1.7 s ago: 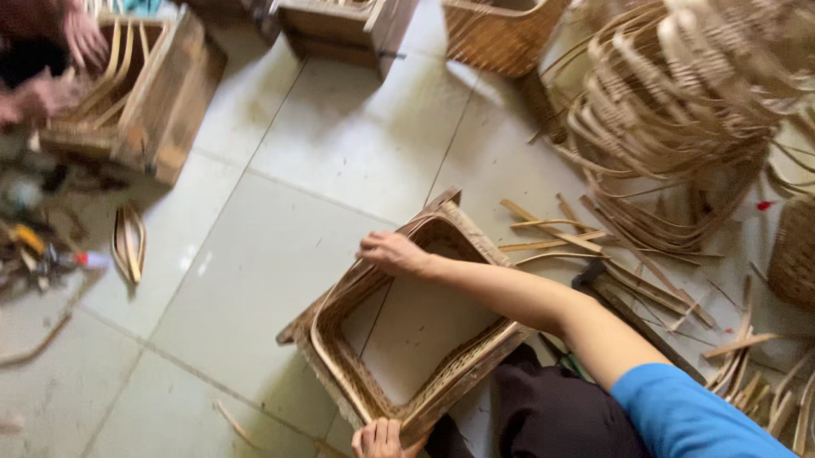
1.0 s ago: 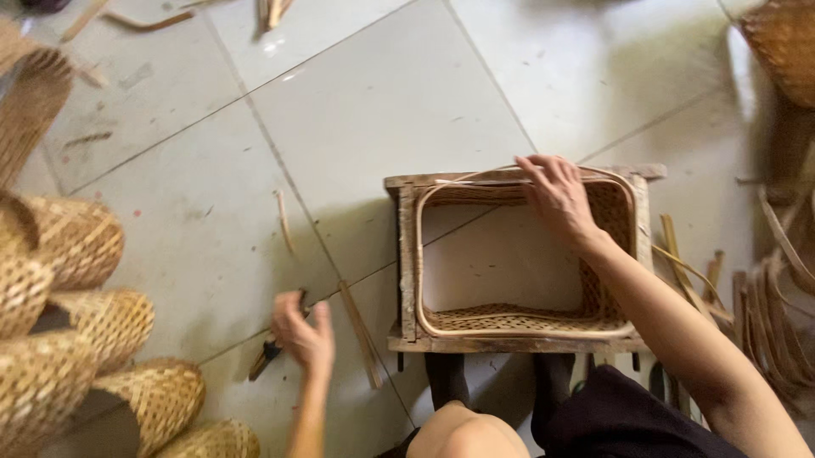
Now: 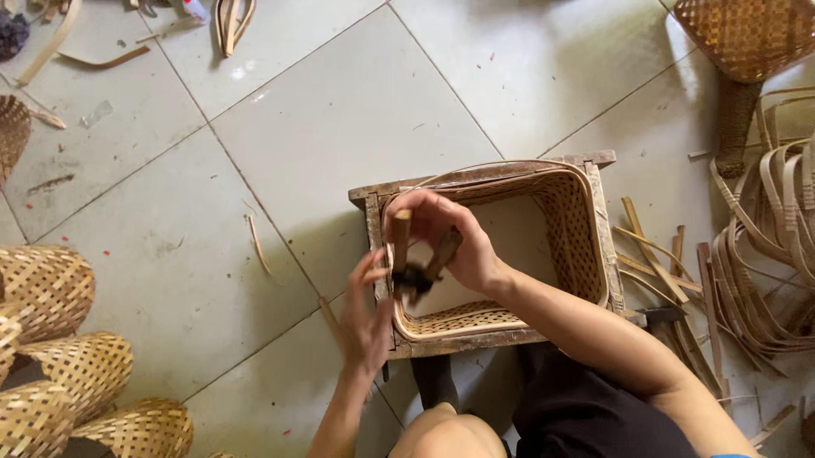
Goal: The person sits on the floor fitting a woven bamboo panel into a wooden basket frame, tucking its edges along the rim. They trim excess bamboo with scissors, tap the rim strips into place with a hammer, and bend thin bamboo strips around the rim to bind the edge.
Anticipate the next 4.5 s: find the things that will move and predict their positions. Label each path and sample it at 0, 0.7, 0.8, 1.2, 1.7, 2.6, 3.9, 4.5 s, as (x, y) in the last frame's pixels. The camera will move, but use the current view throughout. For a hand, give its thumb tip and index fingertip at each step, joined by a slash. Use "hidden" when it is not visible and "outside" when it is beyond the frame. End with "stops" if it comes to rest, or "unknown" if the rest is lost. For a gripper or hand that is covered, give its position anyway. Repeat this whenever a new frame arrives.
thin bamboo rim strip: (484, 165) (484, 165) (484, 165) (471, 185) (474, 214) (475, 220) (478, 225) (470, 223)
wooden clamp with black band: (415, 272) (389, 295) stops
left hand: (385, 294)/(382, 269) (355, 329)/(354, 322) (318, 292)/(316, 287) (370, 243)/(356, 232) (368, 248)/(350, 240) (369, 248)/(349, 242) (367, 250)/(342, 245) (356, 251)/(340, 244)
right hand: (446, 197)/(396, 215) (388, 246)/(371, 255) (444, 193)/(428, 191) (469, 189)/(468, 184) (480, 217)/(478, 211) (485, 225)/(483, 220) (483, 227)/(481, 222) (474, 227)/(471, 222)

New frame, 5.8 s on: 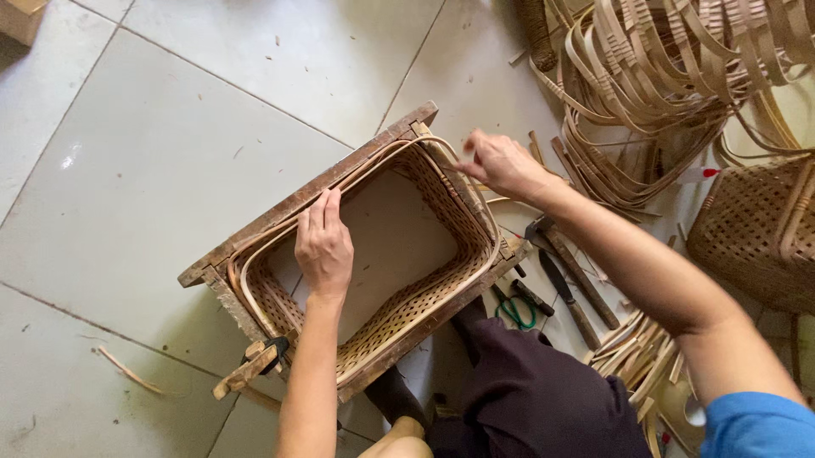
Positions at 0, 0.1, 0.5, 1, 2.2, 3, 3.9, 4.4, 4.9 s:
thin bamboo rim strip: (331, 195) (335, 193) (331, 189) (299, 160) (304, 171) (333, 216) (333, 207) (336, 205) (334, 198)
left hand: (331, 219)/(333, 189) (337, 225)/(334, 193) (425, 320)/(423, 307) (423, 316)/(421, 308) (302, 186)/(281, 161) (322, 217)/(325, 211) (321, 211)/(323, 201) stops
right hand: (456, 167)/(472, 147) (458, 170)/(472, 163) (452, 163)/(465, 165) (420, 159)/(426, 147) (433, 179)/(433, 174) (433, 180)/(435, 173) (488, 282)/(470, 265) (437, 170)/(448, 165) (451, 185)/(449, 172)

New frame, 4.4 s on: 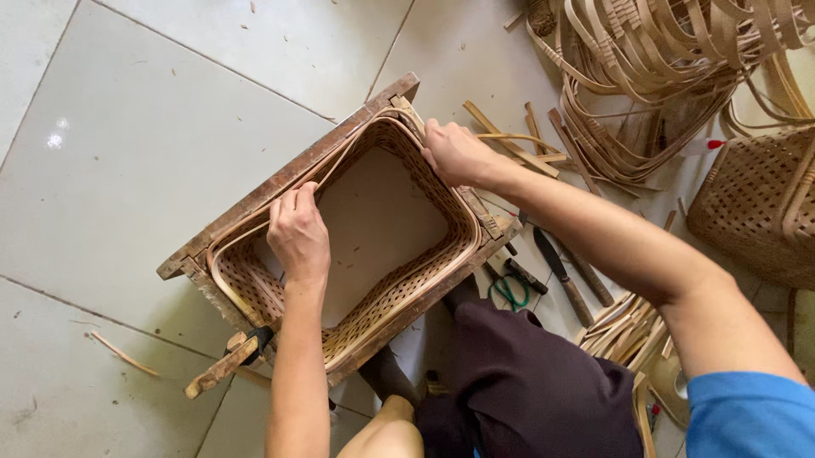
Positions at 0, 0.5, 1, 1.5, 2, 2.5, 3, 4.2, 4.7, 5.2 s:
thin bamboo rim strip: (320, 186) (318, 178) (322, 168) (321, 163) (318, 161) (315, 169) (322, 181) (330, 212) stops
left hand: (310, 193)/(310, 184) (308, 188)/(311, 179) (303, 174)/(311, 162) (305, 171)/(312, 159) (302, 168)/(307, 157) (301, 171)/(306, 163) (312, 188)/(315, 179) (324, 218)/(321, 211) stops
right hand: (425, 147)/(436, 141) (440, 162)/(438, 148) (439, 157)/(440, 134) (462, 175)/(457, 157) (454, 170)/(446, 149) (452, 174)/(448, 155) (447, 169)/(446, 160) (428, 174)/(431, 170) stops

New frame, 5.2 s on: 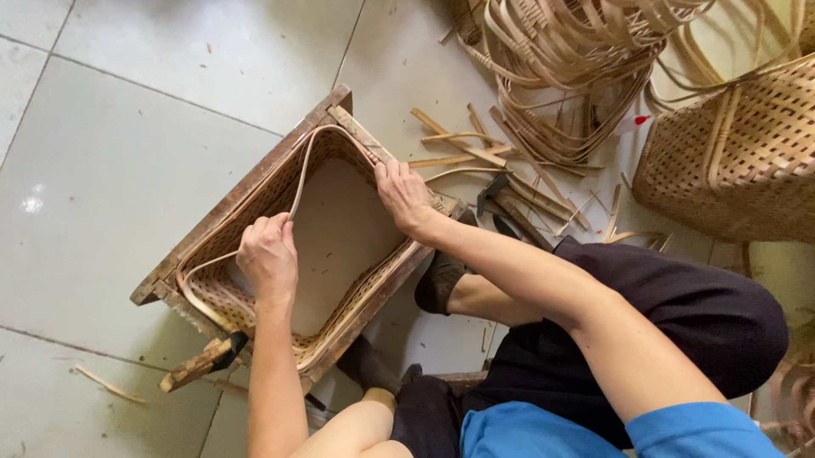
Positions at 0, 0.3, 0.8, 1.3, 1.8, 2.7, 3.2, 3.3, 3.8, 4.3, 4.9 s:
wooden frame with woven bamboo basket: (308, 248) (308, 248) (310, 246) (305, 245) (304, 245) (308, 235) (315, 250) (317, 251) (319, 251) (325, 250) (319, 246)
thin bamboo rim strip: (292, 216) (296, 225) (292, 216) (275, 204) (277, 198) (274, 195) (291, 207) (295, 216) (308, 230) (294, 215) (286, 217)
left hand: (287, 224)/(283, 217) (290, 233)/(287, 227) (289, 222)/(285, 215) (271, 208)/(268, 199) (274, 202)/(271, 195) (262, 227)/(261, 189) (199, 312)/(185, 309) (205, 310)/(188, 314) (212, 311)/(188, 323) (215, 311)/(190, 325) (308, 232)/(262, 200)
right hand: (385, 175)/(384, 169) (386, 176)/(385, 169) (383, 175)/(389, 169) (401, 178)/(403, 171) (442, 203)/(415, 196) (315, 218)/(286, 199) (252, 237)/(272, 230) (262, 243)/(280, 235) (283, 254)/(303, 247) (266, 239)/(291, 235) (363, 321)/(363, 308)

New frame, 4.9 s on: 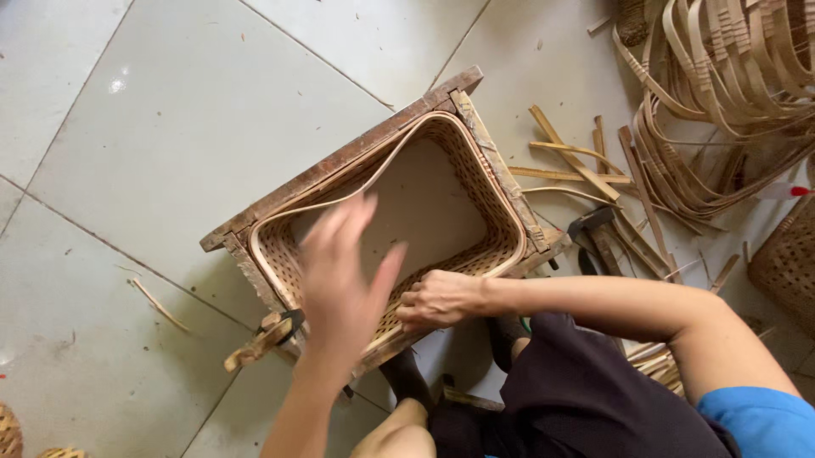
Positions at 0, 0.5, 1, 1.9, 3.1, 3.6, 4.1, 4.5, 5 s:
wooden frame with woven bamboo basket: (386, 233) (384, 237) (381, 244) (380, 244) (375, 245) stops
left hand: (399, 247)/(362, 202) (392, 171)/(342, 151) (389, 173)/(340, 156) (387, 166)/(340, 169) (457, 298)/(444, 295) (452, 296)/(438, 292) (451, 293)/(437, 288) (451, 297)/(439, 293) (432, 308)/(428, 297)
right hand: (410, 326)/(413, 310) (402, 343)/(402, 322) (393, 343)/(398, 323) (392, 338)/(387, 318) (508, 230)/(522, 213) (504, 231)/(518, 206) (505, 237)/(505, 223) (491, 241)/(489, 233) (517, 276)/(517, 248)

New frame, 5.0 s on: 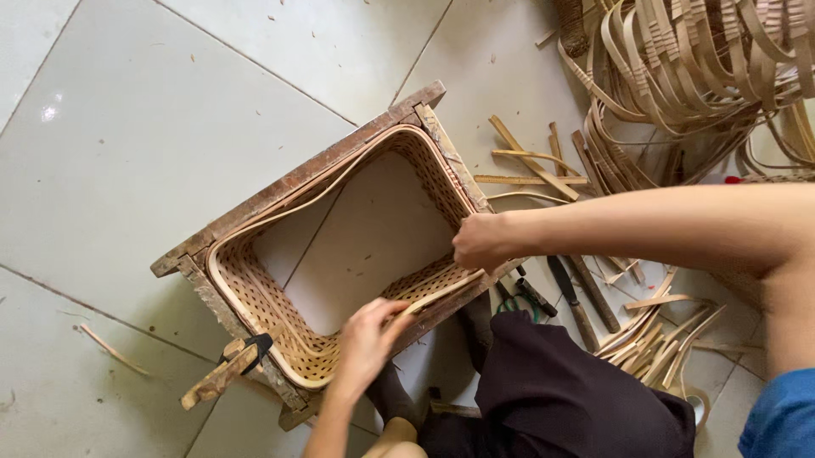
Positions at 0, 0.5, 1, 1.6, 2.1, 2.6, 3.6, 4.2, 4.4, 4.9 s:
wooden frame with woven bamboo basket: (344, 254) (353, 250) (356, 245) (343, 252) (335, 260) (335, 261) (338, 259) (265, 203) (229, 196) (250, 191)
thin bamboo rim strip: (318, 197) (321, 194) (319, 193) (313, 200) (304, 208) (306, 210) (309, 206) (252, 137) (218, 123) (242, 109)
left hand: (410, 317)/(406, 307) (303, 384)/(313, 372) (298, 356)/(301, 371) (414, 332)/(406, 283) (431, 334)/(407, 300) (412, 315)/(404, 309) (414, 312)/(407, 306) (318, 317)/(323, 265) (249, 317)/(259, 264) (392, 243)/(362, 229)
right hand: (489, 278)/(487, 251) (389, 338)/(375, 324) (379, 325)/(378, 318) (484, 262)/(480, 264) (470, 270)/(479, 250) (473, 272)/(480, 254) (468, 249)/(467, 232) (577, 217)/(580, 203) (588, 257)/(596, 249) (576, 259)/(585, 253)

